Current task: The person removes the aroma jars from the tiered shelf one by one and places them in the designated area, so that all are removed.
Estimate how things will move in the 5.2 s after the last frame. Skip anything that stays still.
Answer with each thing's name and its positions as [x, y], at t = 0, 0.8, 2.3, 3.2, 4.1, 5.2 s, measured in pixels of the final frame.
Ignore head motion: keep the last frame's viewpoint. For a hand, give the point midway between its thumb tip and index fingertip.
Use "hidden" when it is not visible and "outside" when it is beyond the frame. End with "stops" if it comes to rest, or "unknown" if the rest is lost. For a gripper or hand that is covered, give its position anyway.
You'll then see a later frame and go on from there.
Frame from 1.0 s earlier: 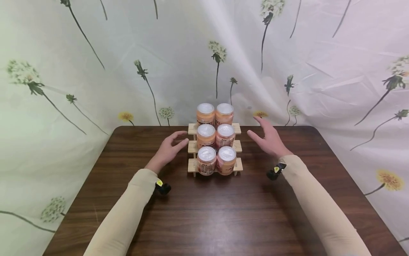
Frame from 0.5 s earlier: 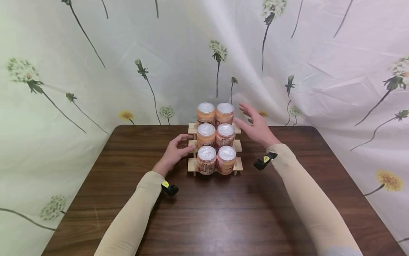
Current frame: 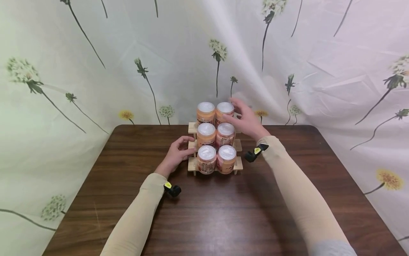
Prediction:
orange aroma jar with silver lid: [225, 112] [225, 112] [256, 118] [253, 130] [250, 137] [249, 139]
right hand: [218, 107] [215, 109] [247, 111] [244, 123] [241, 132] [244, 125]

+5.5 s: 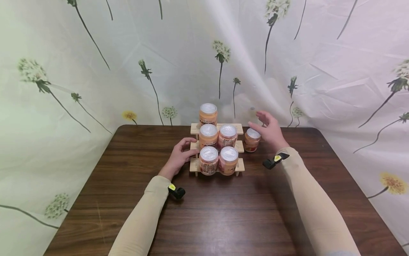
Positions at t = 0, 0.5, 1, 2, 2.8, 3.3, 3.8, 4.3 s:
orange aroma jar with silver lid: [208, 114] [208, 114] [208, 114] [208, 113] [211, 113] [222, 110] [235, 107] [251, 109]
right hand: [245, 117] [227, 107] [208, 108] [197, 110] [200, 112] [212, 104] [225, 100] [241, 100]

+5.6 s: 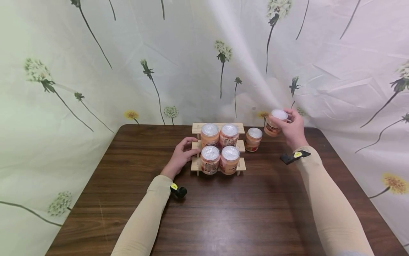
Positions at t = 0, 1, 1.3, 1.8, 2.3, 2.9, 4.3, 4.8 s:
orange aroma jar with silver lid: [275, 123] [272, 136] [271, 138] [270, 140] [274, 137] stops
orange aroma jar with silver lid: [229, 135] [229, 135] [229, 135] [229, 135] [229, 135] [229, 135] [232, 135] [239, 134]
right hand: [267, 115] [263, 129] [263, 131] [262, 133] [266, 126] [237, 124] [219, 132] [227, 128]

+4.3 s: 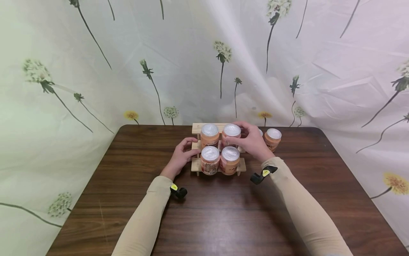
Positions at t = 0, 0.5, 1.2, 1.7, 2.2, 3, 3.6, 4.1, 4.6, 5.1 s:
orange aroma jar with silver lid: [231, 135] [238, 134] [254, 134] [259, 139] [261, 147] [257, 154] [256, 155] [253, 152] stops
right hand: [219, 132] [227, 128] [243, 127] [248, 132] [251, 140] [246, 149] [246, 149] [249, 139] [233, 130] [211, 129]

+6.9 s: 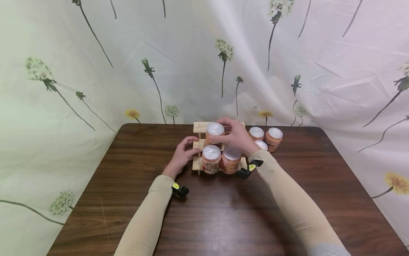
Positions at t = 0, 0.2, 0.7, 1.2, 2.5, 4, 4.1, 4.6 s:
orange aroma jar with silver lid: [215, 134] [218, 133] [228, 130] [244, 128] [282, 138] [278, 154] stops
right hand: [204, 132] [207, 129] [219, 124] [235, 121] [273, 130] [268, 148] [268, 148] [273, 140]

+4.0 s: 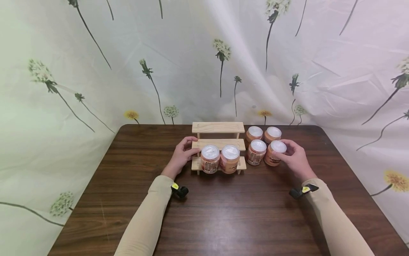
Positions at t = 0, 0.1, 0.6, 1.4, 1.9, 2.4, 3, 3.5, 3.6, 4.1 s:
orange aroma jar with silver lid: [229, 159] [229, 159] [229, 159] [229, 159] [230, 159] [233, 161] [244, 164] [256, 165] [259, 165] [260, 170]
right hand: [267, 147] [267, 147] [272, 139] [225, 153] [219, 154] [221, 157] [233, 159] [246, 159] [248, 160] [249, 164]

